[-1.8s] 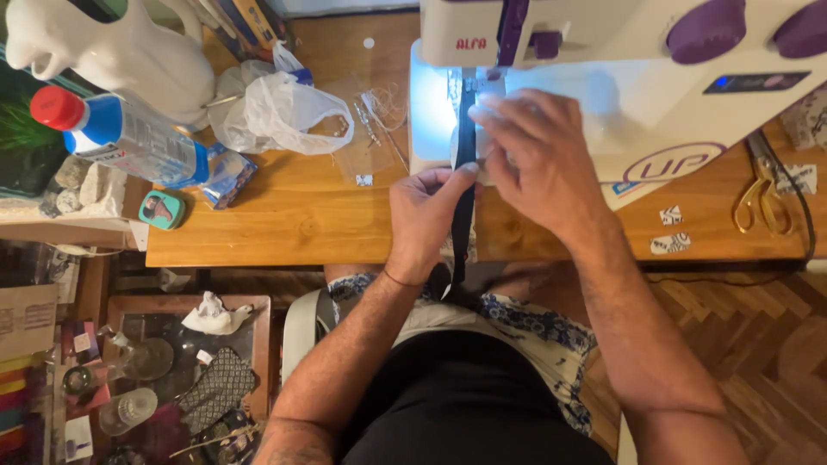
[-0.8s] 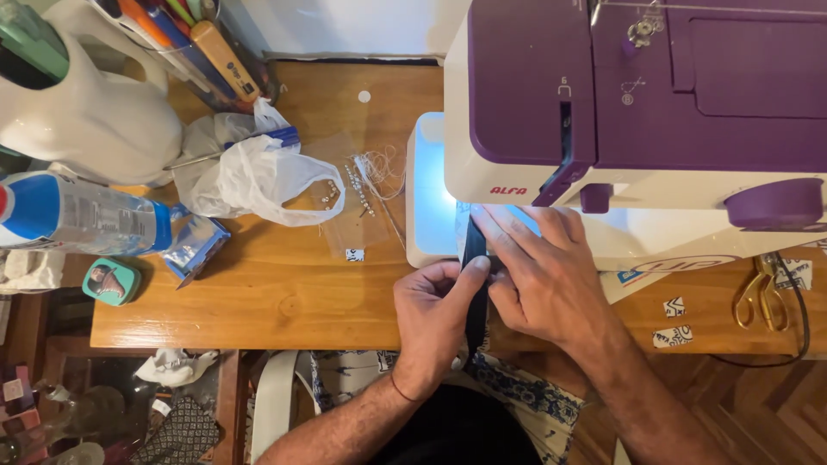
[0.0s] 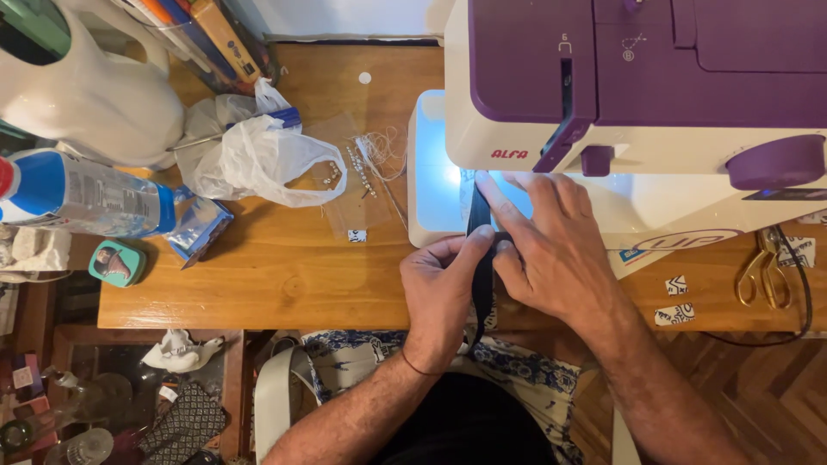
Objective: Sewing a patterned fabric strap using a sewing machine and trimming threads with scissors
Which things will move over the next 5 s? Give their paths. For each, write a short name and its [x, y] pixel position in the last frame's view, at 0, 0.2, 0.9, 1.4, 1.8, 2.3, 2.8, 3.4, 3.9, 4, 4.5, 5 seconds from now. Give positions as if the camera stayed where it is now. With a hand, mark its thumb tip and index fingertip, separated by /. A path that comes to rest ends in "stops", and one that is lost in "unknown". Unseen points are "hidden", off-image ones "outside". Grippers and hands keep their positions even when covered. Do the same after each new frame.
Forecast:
left hand: [488, 230]/[490, 256] [486, 238]/[489, 264] [490, 248]/[496, 267] [491, 251]/[492, 261] [488, 249]/[488, 261] [493, 253]/[487, 261] [487, 250]/[472, 252] [487, 203]/[479, 202] [501, 205]/[493, 205] [501, 204]/[491, 205] [467, 201]/[480, 201] [465, 193]/[486, 195]
right hand: [507, 240]/[485, 177] [508, 237]/[484, 176] [513, 266]/[515, 247] [475, 277]/[487, 273] [483, 282]/[478, 293] [504, 267]/[489, 279] [475, 260]/[486, 248] [483, 261]/[488, 252] [488, 265]/[489, 259] [488, 266]/[489, 259] [487, 274]/[488, 267] [489, 276]/[489, 268]

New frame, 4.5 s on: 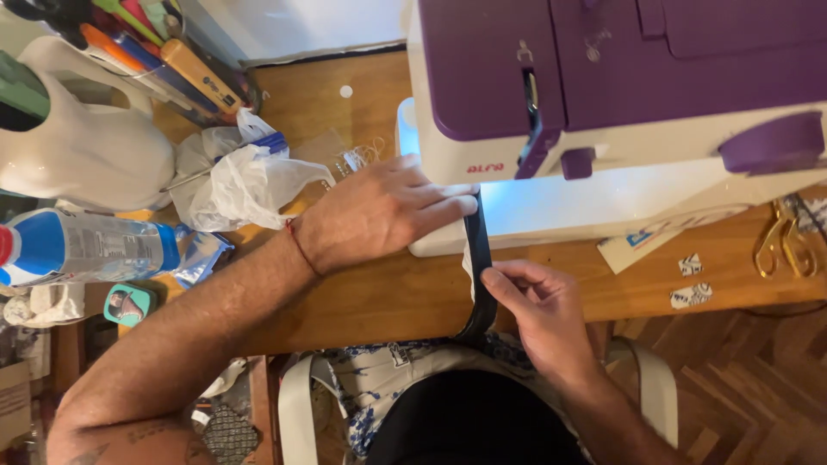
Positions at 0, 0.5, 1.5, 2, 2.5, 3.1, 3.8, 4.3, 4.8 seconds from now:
left hand: [449, 208]/[463, 205] [446, 199]/[468, 199] [450, 196]/[454, 193] [456, 231]/[470, 222] [454, 258]/[469, 216] [449, 266]/[472, 214] [447, 276]/[469, 214] [451, 273]/[469, 214] [449, 269]/[470, 207]
right hand: [483, 277]/[484, 269] [486, 278]/[485, 269] [486, 261]/[485, 251] [482, 259]/[482, 246] [481, 255]/[483, 242] [481, 251]/[479, 243] [482, 251]/[483, 226] stops

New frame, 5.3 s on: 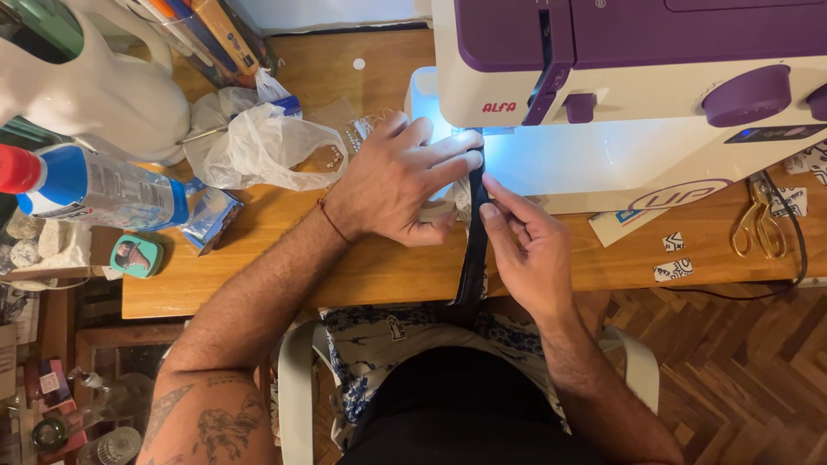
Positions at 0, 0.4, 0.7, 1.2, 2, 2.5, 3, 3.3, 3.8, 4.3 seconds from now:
left hand: [453, 216]/[473, 159] [455, 215]/[473, 157] [456, 218]/[474, 156] [462, 200]/[477, 189] [464, 195]/[468, 193] [461, 202]/[472, 194] [451, 200]/[476, 188] [448, 211]/[475, 188] [444, 223]/[479, 176] [442, 222]/[475, 173]
right hand: [485, 211]/[485, 178] [483, 211]/[484, 177] [483, 212]/[484, 178] [483, 218]/[499, 212] [477, 220]/[504, 225] [479, 218]/[499, 214] [477, 219]/[484, 194] [483, 213]/[482, 187] [488, 208]/[482, 176] [487, 208]/[481, 171]

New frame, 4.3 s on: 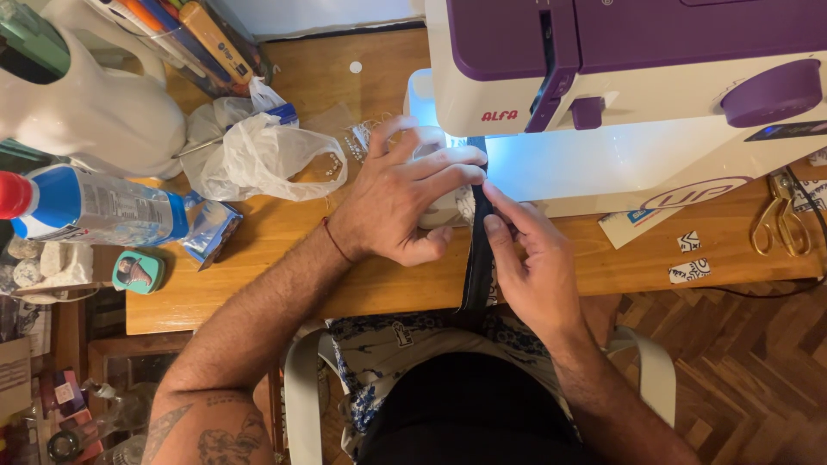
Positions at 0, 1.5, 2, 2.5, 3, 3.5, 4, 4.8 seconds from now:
left hand: [446, 233]/[479, 182] [449, 222]/[480, 165] [448, 225]/[482, 166] [449, 247]/[490, 196] [442, 250]/[491, 199] [443, 244]/[487, 195] [440, 246]/[488, 196] [451, 241]/[489, 188]
right hand: [491, 218]/[485, 180] [493, 215]/[486, 177] [488, 231]/[511, 221] [491, 232]/[516, 234] [488, 232]/[500, 212] [483, 232]/[484, 212] [486, 230]/[483, 215] [487, 226]/[484, 207]

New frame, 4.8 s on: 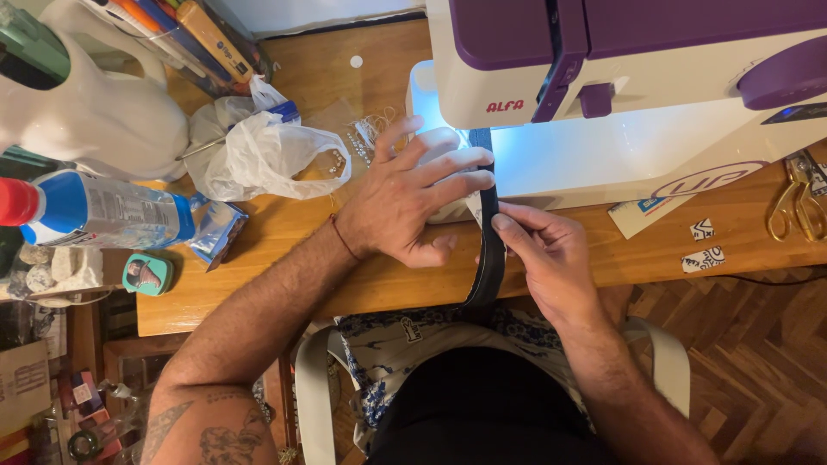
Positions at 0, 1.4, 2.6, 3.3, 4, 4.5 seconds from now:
left hand: [456, 238]/[495, 183] [456, 223]/[490, 163] [470, 229]/[492, 223] [474, 229]/[487, 215] [452, 243]/[486, 190] [445, 234]/[489, 187]
right hand: [493, 221]/[490, 202] [500, 208]/[495, 181] [496, 240]/[502, 213] [491, 224]/[488, 216] [493, 226]/[485, 218] [498, 225]/[489, 222]

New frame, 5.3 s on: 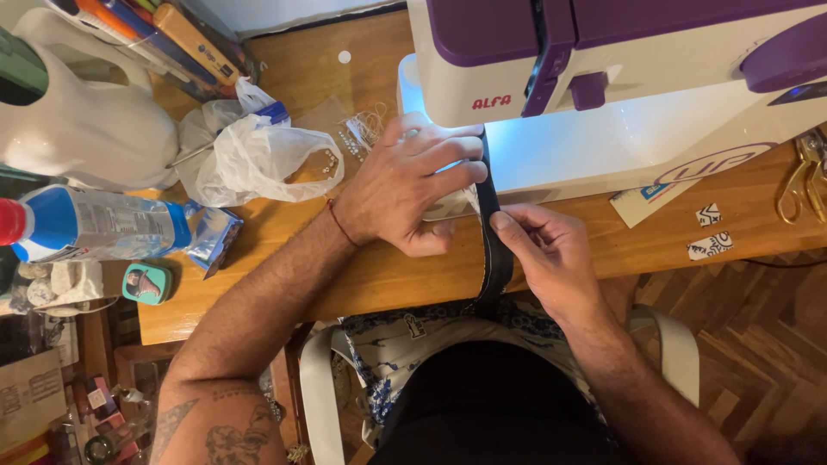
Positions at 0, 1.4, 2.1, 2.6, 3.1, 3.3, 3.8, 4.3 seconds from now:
left hand: [451, 224]/[480, 177] [452, 217]/[478, 160] [453, 214]/[477, 157] [450, 209]/[476, 153] [448, 204]/[473, 145] [448, 198]/[474, 142] [443, 192]/[471, 139] [442, 189]/[470, 133]
right hand: [496, 219]/[489, 219] [492, 210]/[486, 204] [497, 203]/[494, 199] [495, 199]/[502, 188] [495, 193]/[497, 180] [496, 191]/[498, 178] stops

